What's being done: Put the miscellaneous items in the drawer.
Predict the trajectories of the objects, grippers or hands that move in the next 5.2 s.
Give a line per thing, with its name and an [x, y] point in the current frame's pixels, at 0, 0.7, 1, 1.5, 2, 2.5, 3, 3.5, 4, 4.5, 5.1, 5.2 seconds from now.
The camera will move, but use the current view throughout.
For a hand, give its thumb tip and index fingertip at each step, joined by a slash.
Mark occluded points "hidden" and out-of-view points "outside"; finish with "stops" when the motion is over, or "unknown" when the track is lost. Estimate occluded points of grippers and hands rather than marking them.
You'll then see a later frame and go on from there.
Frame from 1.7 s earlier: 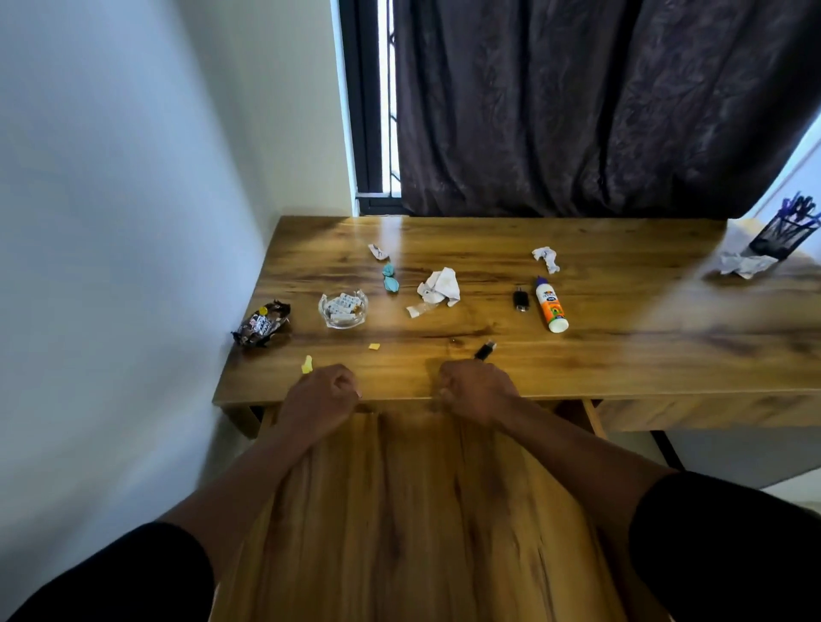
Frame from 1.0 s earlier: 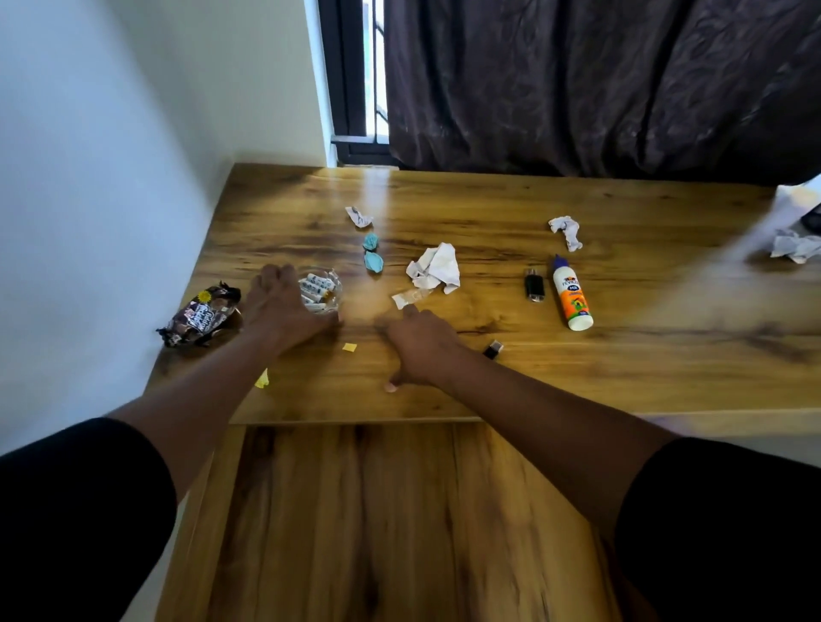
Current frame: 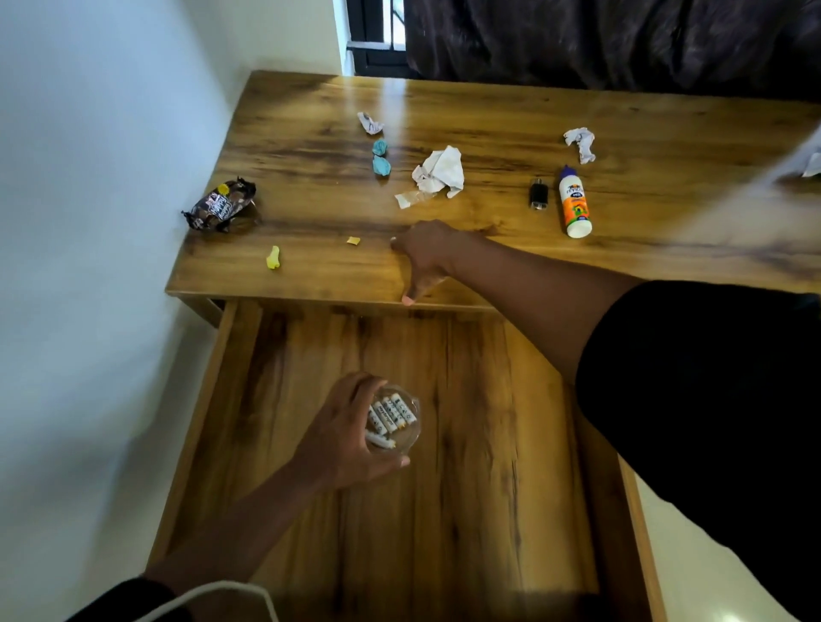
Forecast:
glass dish of batteries: [391, 418] [407, 444] stops
white and orange glue bottle: [573, 203] [573, 203] [573, 203] [573, 203] [573, 203] [572, 198] [496, 267] [460, 430] stops
left hand: [410, 463]/[386, 379] [425, 484]/[397, 404] [434, 489]/[396, 392] [403, 293]/[374, 243] [405, 296]/[380, 245] [406, 296]/[380, 251] [406, 299]/[376, 255] [403, 299]/[373, 254] [402, 293]/[374, 252] [460, 278]/[504, 229] [472, 270]/[499, 238] [476, 277]/[495, 242]
right hand: [400, 306]/[396, 248] [406, 302]/[396, 241] [407, 302]/[398, 244] [406, 306]/[396, 247] [482, 226]/[479, 219] [567, 214]/[587, 202] [487, 285]/[505, 292] [454, 450]/[472, 438] [479, 389]/[487, 398] [544, 239]/[541, 205] [537, 218]/[533, 182] [531, 226]/[533, 186]

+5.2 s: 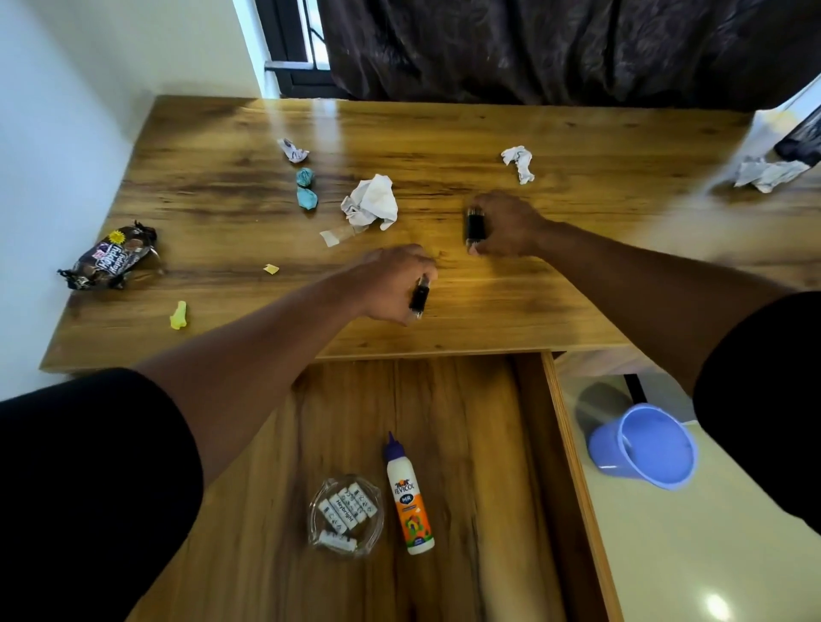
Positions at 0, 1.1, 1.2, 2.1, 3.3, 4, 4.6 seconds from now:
glass dish of batteries: [346, 516] [346, 516] [346, 516] [356, 519] [348, 533] stops
white and orange glue bottle: [408, 498] [408, 498] [408, 498] [404, 499] [407, 517] stops
slim black USB stick: [419, 296] outside outside outside stops
wide black USB adapter: [475, 227] outside stops
wooden drawer: [359, 500] [359, 500] [359, 500] [359, 500] [338, 521] [341, 512] [339, 466]
left hand: [414, 319]/[432, 278] outside/[356, 601] outside/[354, 602] [370, 581]/[342, 479] outside outside outside
right hand: [472, 256]/[471, 211] outside/[384, 587] outside/[385, 586] [398, 515]/[420, 470] outside outside outside

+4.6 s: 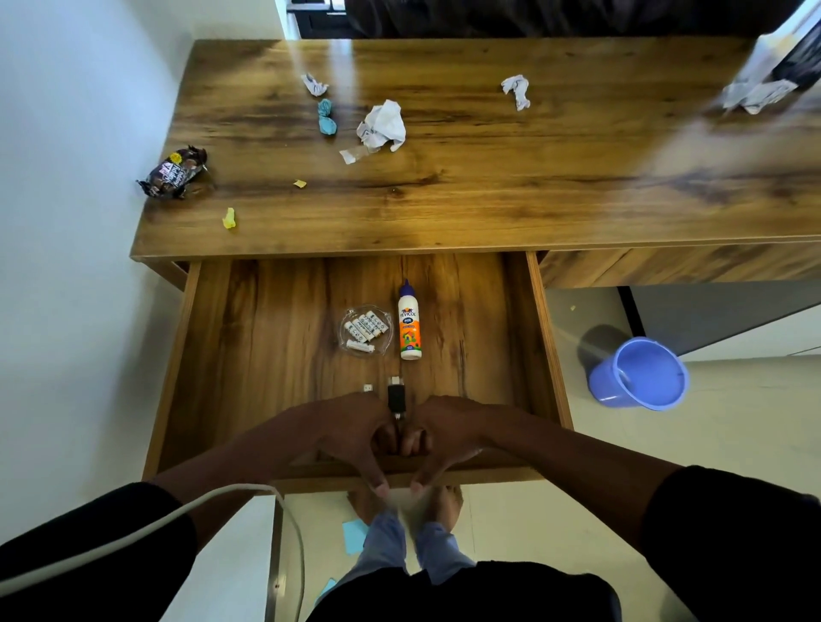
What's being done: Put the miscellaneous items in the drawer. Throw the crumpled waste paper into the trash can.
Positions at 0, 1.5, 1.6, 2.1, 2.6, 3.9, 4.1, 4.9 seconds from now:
wooden drawer: [359, 365] [358, 295] [359, 291] [360, 279] [359, 271] [367, 269] [368, 267] hidden
left hand: [391, 486]/[397, 449] [387, 324]/[374, 221] [386, 317]/[375, 220] [384, 288]/[373, 228] [389, 262]/[380, 234] [383, 245]/[383, 232] [382, 250]/[387, 224] [375, 134]/[375, 144]
right hand: [410, 483]/[405, 455] [403, 323]/[401, 228] [402, 316]/[400, 227] [398, 285]/[398, 227] [400, 268]/[402, 235] [405, 251]/[404, 232] [395, 254]/[400, 234] [404, 138]/[376, 85]

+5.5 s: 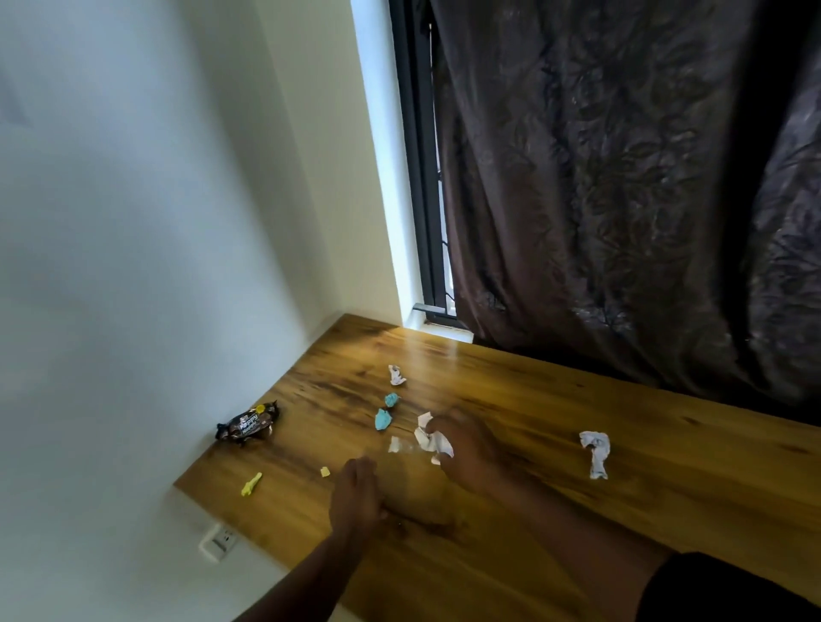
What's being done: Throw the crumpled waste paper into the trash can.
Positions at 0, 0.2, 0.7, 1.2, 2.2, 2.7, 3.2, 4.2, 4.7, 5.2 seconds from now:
large crumpled white paper: [432, 440] [432, 446] [490, 473] [481, 487] [533, 419] [614, 460] [747, 519] [715, 492] [623, 468] [461, 448]
twisted white paper scrap: [597, 451] [597, 451] [597, 451] [591, 441] [535, 426] hidden hidden hidden hidden hidden
crumpled white paper: outside outside outside outside outside outside outside [729, 469] [638, 452] [471, 434]
left hand: [365, 455]/[378, 469] [379, 428]/[427, 452] [482, 441]/[503, 459] [492, 458]/[500, 479] [534, 388]/[556, 420] [634, 440]/[628, 460] [781, 493]/[769, 521] [718, 441]/[764, 475] [655, 439]/[662, 460] [476, 412]/[493, 428]
right hand: [438, 453]/[425, 427] [427, 462]/[422, 432] [486, 485]/[482, 440] [592, 451]/[585, 431] [529, 424]/[534, 412] [668, 480]/[664, 463] outside [748, 522]/[733, 475] [634, 510]/[619, 492] [482, 433]/[475, 415]

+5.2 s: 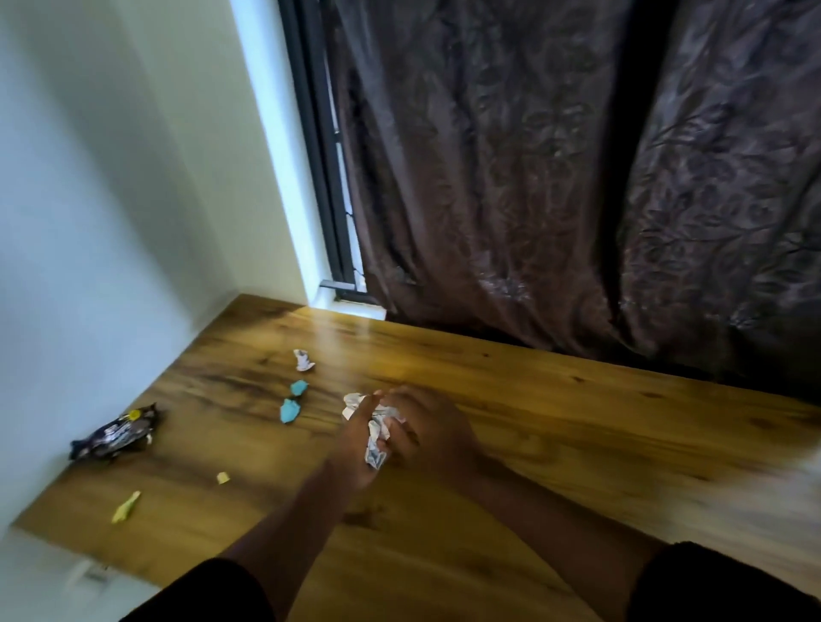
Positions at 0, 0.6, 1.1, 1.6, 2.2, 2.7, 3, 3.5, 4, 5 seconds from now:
large crumpled white paper: [372, 433] [220, 439] [214, 441] [169, 455] [98, 493] [81, 513] [71, 513] [53, 527] [24, 571] [68, 517]
crumpled white paper: [381, 418] [232, 421] [223, 422] [169, 419] [101, 465] [94, 483] [85, 481] [68, 476] [40, 532] hidden
crumpled teal paper: [290, 410] [287, 405] [230, 396] [173, 432] [100, 478] [93, 497] [85, 491] [70, 506] [38, 554] [53, 506]
tiny yellow paper scrap: [223, 477] hidden hidden hidden hidden [94, 472] [49, 492] hidden hidden hidden
crumpled yellow paper strip: [126, 507] [126, 507] [126, 507] [126, 507] [126, 507] [126, 507] [126, 507] [126, 507] [128, 513] [68, 499]
left hand: [386, 395]/[403, 409] [226, 406]/[229, 416] [203, 401]/[220, 417] [152, 405]/[194, 417] [69, 457]/[99, 462] [61, 474]/[96, 472] [34, 462]/[96, 452] [22, 475]/[67, 474] [2, 530]/[17, 529] [70, 472]/[86, 469]
right hand: [391, 418]/[384, 399] [278, 422]/[263, 408] [223, 401]/[212, 386] [163, 440]/[139, 438] [210, 480]/[199, 475] [107, 476]/[91, 469] [58, 484]/[50, 462] [34, 482]/[59, 461] [139, 512]/[114, 511] [59, 491]/[66, 486]

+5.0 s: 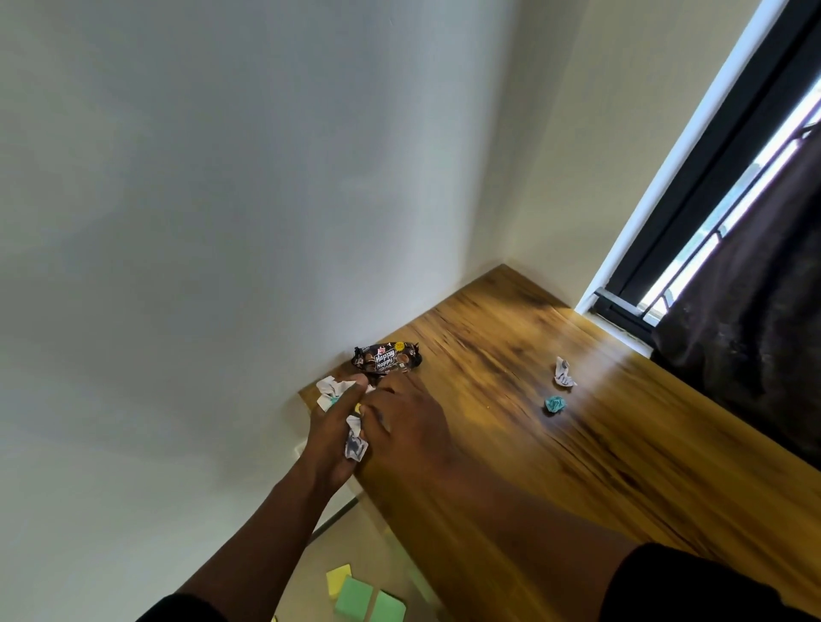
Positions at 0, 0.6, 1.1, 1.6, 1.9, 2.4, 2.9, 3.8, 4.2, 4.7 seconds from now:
large crumpled white paper: [350, 421] [346, 423] [379, 410] hidden hidden hidden hidden hidden hidden hidden
crumpled teal paper: [335, 398] [321, 398] [355, 382] [430, 374] [452, 367] [456, 366] [466, 372] [468, 370] [474, 372] [485, 376]
small teal paper ball: [554, 404] [554, 404] [554, 404] [554, 404] [554, 404] [558, 406] [562, 408] [517, 394] [496, 387] [507, 391]
crumpled yellow paper strip: [359, 408] [356, 405] [387, 388] hidden hidden hidden hidden hidden hidden hidden
dark snack wrapper: [387, 357] [395, 358] [392, 364] [447, 386] [476, 389] [484, 378] [490, 389] [489, 390] [499, 392] [509, 397]
small crumpled printed paper: [563, 373] [563, 373] [563, 373] [563, 373] [563, 373] [563, 373] [563, 373] [563, 373] [572, 387] [584, 405]
left hand: [367, 385]/[368, 383] [349, 384]/[344, 387] [383, 370]/[391, 376] [443, 346]/[475, 369] [490, 362]/[509, 381] [500, 365]/[504, 372] [509, 376]/[507, 380] [507, 363]/[519, 377] [514, 369]/[510, 381] [526, 375]/[522, 390]
right hand: [365, 403]/[364, 397] [380, 380]/[378, 361] [406, 369]/[398, 349] [460, 411]/[451, 380] [465, 434]/[472, 386] [542, 428]/[535, 379] [552, 405]/[556, 393] [513, 382]/[504, 382] [552, 378]/[556, 358] [580, 412]/[577, 399]

